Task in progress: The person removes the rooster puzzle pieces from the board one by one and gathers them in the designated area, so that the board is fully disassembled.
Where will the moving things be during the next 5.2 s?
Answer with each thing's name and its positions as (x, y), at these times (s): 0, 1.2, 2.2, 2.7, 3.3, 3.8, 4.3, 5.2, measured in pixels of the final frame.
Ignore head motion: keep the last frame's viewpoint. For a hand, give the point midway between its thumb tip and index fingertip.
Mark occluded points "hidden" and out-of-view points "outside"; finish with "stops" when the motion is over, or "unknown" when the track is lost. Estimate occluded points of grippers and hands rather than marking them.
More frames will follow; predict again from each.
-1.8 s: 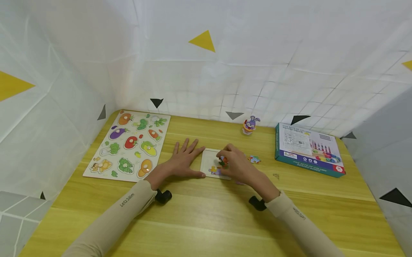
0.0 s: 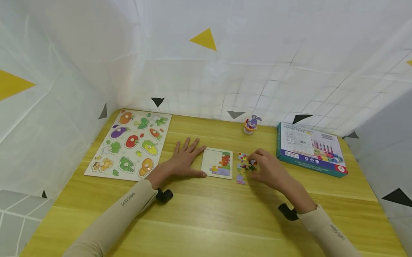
right hand: (252, 168) (259, 172) (247, 169) (239, 169) (230, 170) (224, 169) (220, 168) (218, 170)

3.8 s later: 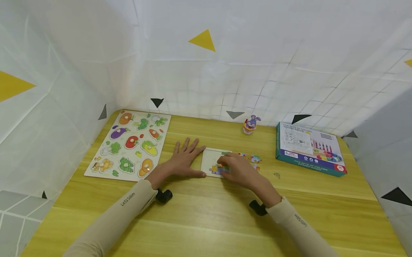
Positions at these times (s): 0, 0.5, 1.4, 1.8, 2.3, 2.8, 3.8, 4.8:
purple and yellow puzzle piece: (215, 170) (215, 170) (214, 169) (214, 169) (215, 169) (219, 169) (228, 172) (250, 177)
right hand: (224, 169) (219, 168) (218, 170) (217, 172) (217, 173) (218, 172) (230, 177) (251, 181)

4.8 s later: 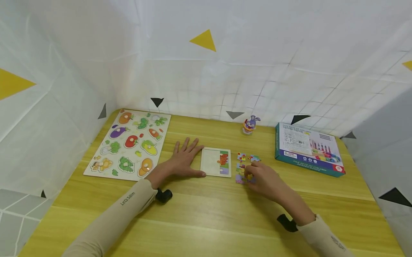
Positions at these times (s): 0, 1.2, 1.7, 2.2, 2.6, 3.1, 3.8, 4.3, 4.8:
purple and yellow puzzle piece: (250, 177) (256, 182) stops
right hand: (250, 181) (256, 184) (251, 178) (242, 171) (235, 165) (228, 162) (223, 158) stops

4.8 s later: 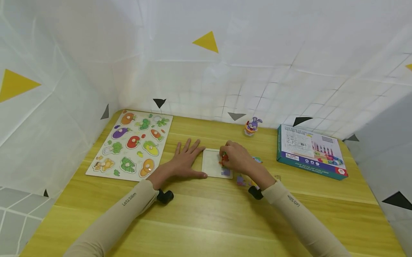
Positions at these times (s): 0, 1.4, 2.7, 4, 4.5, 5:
green and red corner puzzle piece: (225, 156) (234, 157) (259, 160) (267, 163) stops
right hand: (225, 160) (234, 159) (259, 163) (269, 163) (268, 162) (257, 161)

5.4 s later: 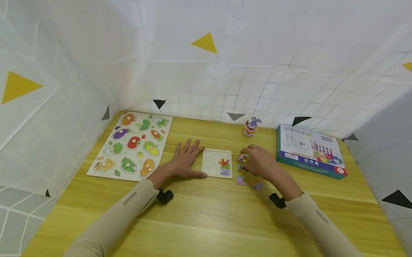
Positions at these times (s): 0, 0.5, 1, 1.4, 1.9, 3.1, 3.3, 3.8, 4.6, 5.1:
orange and red puzzle piece: (224, 163) (224, 163) (224, 163) (223, 162) (223, 163) (226, 162) (229, 163) (236, 165) (253, 167) (261, 169)
right hand: (246, 160) (238, 158) (228, 161) (225, 163) (226, 165) (227, 165) (231, 166) (238, 168) (256, 170) (263, 172)

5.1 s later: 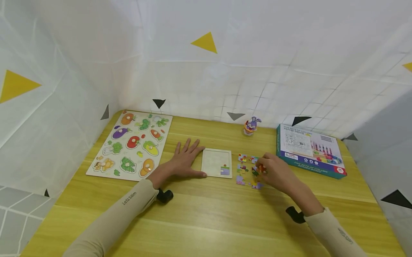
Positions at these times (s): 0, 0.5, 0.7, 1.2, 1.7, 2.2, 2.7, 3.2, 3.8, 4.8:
orange and red puzzle piece: (261, 168) (267, 169) (268, 171) (269, 173) (268, 172) hidden hidden hidden (269, 173) (269, 173)
right hand: (263, 172) (268, 172) (270, 174) (271, 175) (270, 174) (260, 173) (251, 171) (243, 170) (233, 169) (225, 170)

